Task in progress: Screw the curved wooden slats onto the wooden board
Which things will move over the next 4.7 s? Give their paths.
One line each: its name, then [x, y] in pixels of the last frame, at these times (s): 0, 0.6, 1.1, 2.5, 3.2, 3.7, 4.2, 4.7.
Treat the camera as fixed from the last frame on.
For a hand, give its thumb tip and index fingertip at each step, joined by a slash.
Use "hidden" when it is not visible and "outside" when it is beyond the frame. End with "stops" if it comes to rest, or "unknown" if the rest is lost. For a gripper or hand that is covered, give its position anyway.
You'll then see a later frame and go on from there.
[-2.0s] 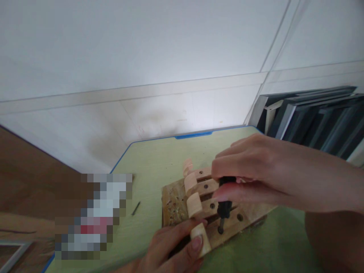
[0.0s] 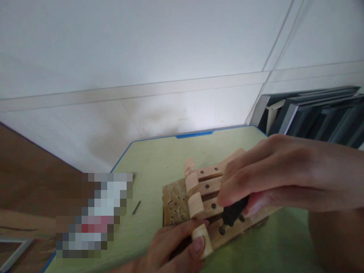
black-handled screwdriver: [232, 212] [230, 201] [239, 200] [227, 202] [238, 214] [322, 150] [325, 136] [355, 134]
black screw: [136, 207] [136, 207] [136, 207] [136, 207] [136, 207] [136, 207] [136, 223] [144, 212]
curved wooden slat: [233, 227] [234, 225] [234, 227] [233, 225] [237, 228] [249, 230] stops
left hand: [191, 256]/[201, 242] [188, 256]/[201, 243] [188, 254]/[199, 242] [191, 261]/[199, 245] [190, 270]/[202, 253] [151, 260]/[169, 247] [135, 219]/[139, 218] [140, 207]/[139, 216]
right hand: [240, 215]/[219, 213] [220, 212]/[244, 199] [216, 213]/[251, 210] [211, 202]/[232, 190] [225, 252]/[236, 213] [348, 135]/[318, 142] [352, 120]/[325, 126] outside/[361, 119]

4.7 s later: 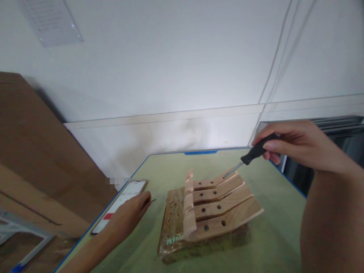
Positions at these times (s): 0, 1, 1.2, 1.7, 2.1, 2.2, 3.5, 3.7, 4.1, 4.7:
black-handled screwdriver: [251, 155] [263, 168] [263, 170] [269, 174] [264, 175] [263, 176] [259, 177] [259, 178] [258, 179] [256, 181]
black screw: [152, 200] [223, 218] [223, 219] hidden hidden hidden [226, 218] [225, 220] [225, 221] [225, 223]
curved wooden slat: [222, 224] [222, 224] [222, 224] [245, 212] [243, 213] [242, 213] [236, 218] stops
left hand: [150, 201]/[148, 208] [227, 218]/[226, 219] [229, 217]/[227, 223] [230, 217]/[229, 235] [218, 224]/[231, 227] [219, 226]/[231, 227] [223, 218]/[222, 200] [223, 218]/[222, 204] [223, 223]/[231, 219] [224, 226]/[227, 214]
right hand: [260, 146]/[256, 149] [269, 158]/[259, 161] [269, 158]/[259, 162] [275, 159]/[265, 163] [274, 162]/[264, 163] [274, 162]/[264, 164] [267, 161]/[260, 169] [268, 160]/[260, 169] [266, 161]/[258, 170] [264, 163]/[256, 171]

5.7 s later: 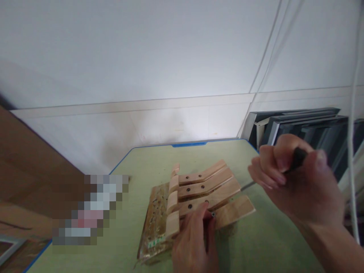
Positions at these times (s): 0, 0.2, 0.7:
black-handled screwdriver: [279, 168] [232, 180] [222, 184]
right hand: [312, 151]/[288, 175] [226, 147]/[243, 173] [215, 155]/[227, 183]

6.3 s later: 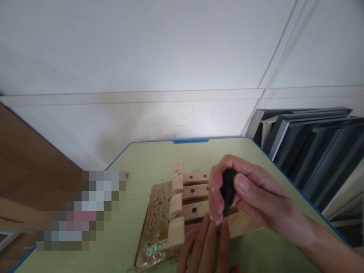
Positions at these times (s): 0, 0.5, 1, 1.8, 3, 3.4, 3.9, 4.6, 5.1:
black-handled screwdriver: [227, 194] [221, 196] [224, 186] [225, 185] [221, 191] [219, 191] [216, 184] [223, 181] [227, 186]
curved wooden slat: hidden hidden [194, 231] [194, 231] hidden [190, 234] [231, 219] stops
right hand: [231, 176]/[215, 196] [218, 181]/[212, 203] [232, 167]/[217, 194] [229, 169]/[220, 199] [226, 194]/[195, 207] [229, 190]/[209, 207] [221, 171]/[203, 185] [221, 172]/[216, 164] [233, 187]/[210, 173]

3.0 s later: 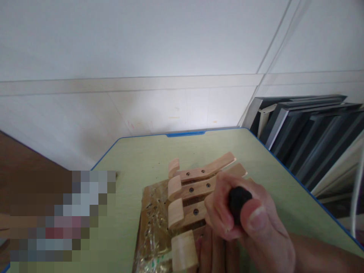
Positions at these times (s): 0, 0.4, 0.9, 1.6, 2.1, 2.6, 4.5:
black-handled screwdriver: [238, 205] [237, 207] [234, 201] [242, 193] [248, 200] [249, 190] [237, 202]
black screw: hidden hidden [225, 230] [226, 229] [228, 227] [230, 229] [226, 242]
curved wooden slat: hidden [193, 242] [238, 221] [238, 220] [239, 221] [240, 221] [193, 240]
right hand: [254, 217]/[201, 226] [259, 212]/[222, 227] [242, 180]/[213, 200] [239, 179]/[230, 167] [256, 200]/[222, 181] [231, 198]/[228, 183] [237, 188]/[222, 168]

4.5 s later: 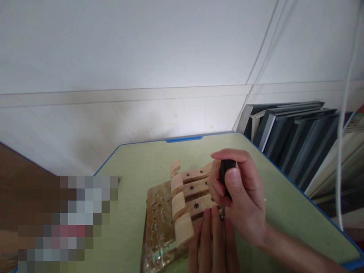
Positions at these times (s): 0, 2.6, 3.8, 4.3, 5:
black-handled screwdriver: [226, 179] [219, 182] [232, 183] stops
black screw: [222, 218] [218, 216] [223, 202] [225, 200] [223, 213]
curved wooden slat: [196, 227] [231, 213] hidden hidden [234, 212]
left hand: [225, 248]/[227, 226] [222, 231]/[227, 216] unknown
right hand: [227, 171]/[216, 157] [227, 174]/[210, 157] [242, 188]/[236, 168] [242, 197]/[231, 167] [237, 190]/[233, 165]

